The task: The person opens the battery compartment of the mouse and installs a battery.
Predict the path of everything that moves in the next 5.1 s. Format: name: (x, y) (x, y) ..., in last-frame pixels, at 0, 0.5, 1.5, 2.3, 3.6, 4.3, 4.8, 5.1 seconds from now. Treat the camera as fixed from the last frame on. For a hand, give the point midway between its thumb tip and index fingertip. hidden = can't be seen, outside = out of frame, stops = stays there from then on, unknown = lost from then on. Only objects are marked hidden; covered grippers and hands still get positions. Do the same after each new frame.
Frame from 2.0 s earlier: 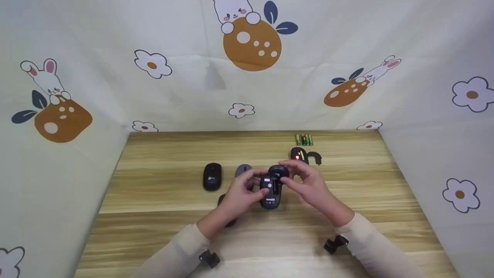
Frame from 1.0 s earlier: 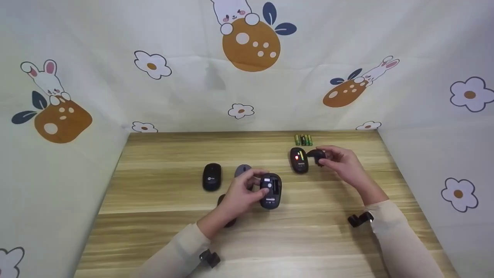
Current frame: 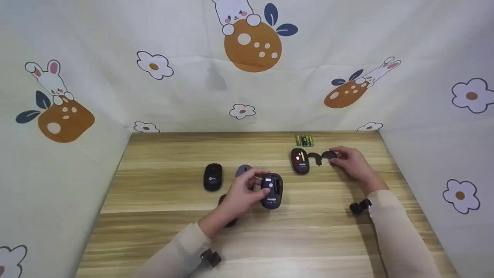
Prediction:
green and gold battery: (311, 141) (311, 141) (311, 141) (311, 140) (324, 134) (313, 143) (298, 155) (291, 162)
right hand: (328, 157) (327, 158) (316, 144) (306, 142) (319, 136) (307, 145) (294, 156) (288, 160)

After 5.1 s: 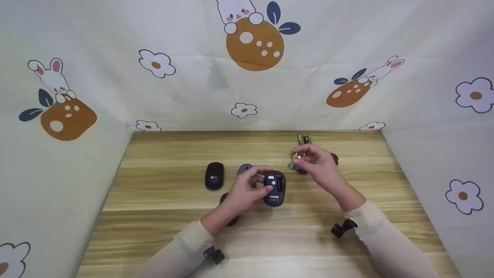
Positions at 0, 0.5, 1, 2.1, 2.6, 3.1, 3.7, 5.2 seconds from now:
black wireless mouse: (274, 188) (274, 188) (274, 188) (274, 187) (275, 188) (273, 186) (275, 184) (282, 167)
green and gold battery: (293, 161) (282, 174) (278, 180) (279, 183) (280, 184) (277, 181) (279, 178) (286, 162)
left hand: (269, 181) (269, 181) (269, 181) (268, 181) (270, 181) (268, 179) (270, 178) (278, 170)
right hand: (290, 160) (280, 172) (275, 178) (273, 177) (274, 177) (270, 180) (273, 186) (282, 170)

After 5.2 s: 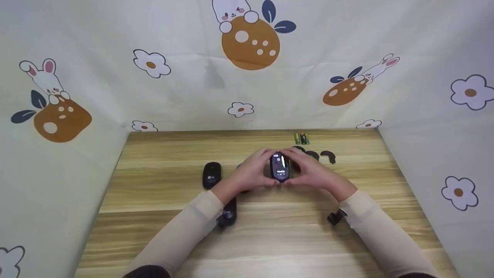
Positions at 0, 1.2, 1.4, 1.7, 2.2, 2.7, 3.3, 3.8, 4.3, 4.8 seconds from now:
left hand: (275, 169) (279, 163) (279, 164) (279, 164) (278, 164) (279, 164) (278, 163) (270, 162) (254, 169) (241, 177)
right hand: (279, 169) (281, 163) (281, 164) (281, 164) (280, 164) (281, 164) (280, 163) (276, 164) (262, 174) (247, 179)

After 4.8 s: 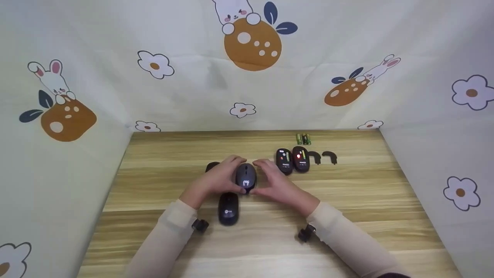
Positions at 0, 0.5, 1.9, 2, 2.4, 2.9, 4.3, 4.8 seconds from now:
grey-topped wireless mouse: (246, 178) (246, 177) (259, 180) (259, 181) (262, 183) stops
left hand: (243, 177) (243, 182) (254, 182) (255, 183) (259, 185) (261, 187) (263, 183) (264, 180)
right hand: (249, 179) (245, 180) (257, 183) (258, 184) (263, 186) (264, 189) (268, 184) (267, 180)

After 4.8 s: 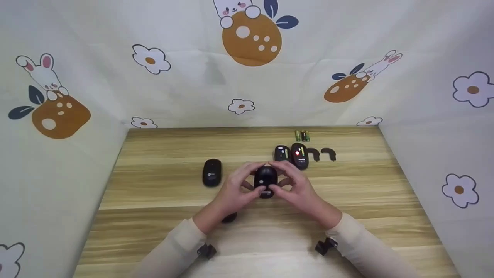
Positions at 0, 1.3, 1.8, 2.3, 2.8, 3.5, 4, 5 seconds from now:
black battery cover: (266, 171) (268, 173) (271, 169) (281, 159) (301, 152) (328, 147) (341, 147) (344, 150)
right hand: (266, 178) (265, 179) (267, 173) (278, 163) (300, 155) (325, 150) (338, 150) (341, 153)

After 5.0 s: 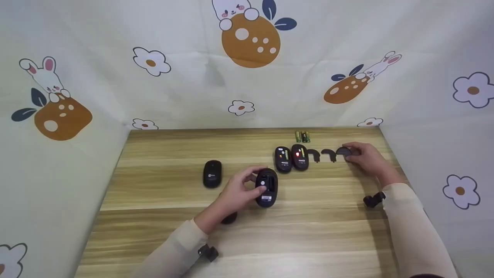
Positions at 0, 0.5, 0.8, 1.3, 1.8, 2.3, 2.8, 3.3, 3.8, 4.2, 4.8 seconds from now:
right hand: (341, 154) (341, 156) (341, 155) (335, 145) (316, 139) (306, 138) (302, 138) (306, 140) (311, 137) (310, 136) (304, 141)

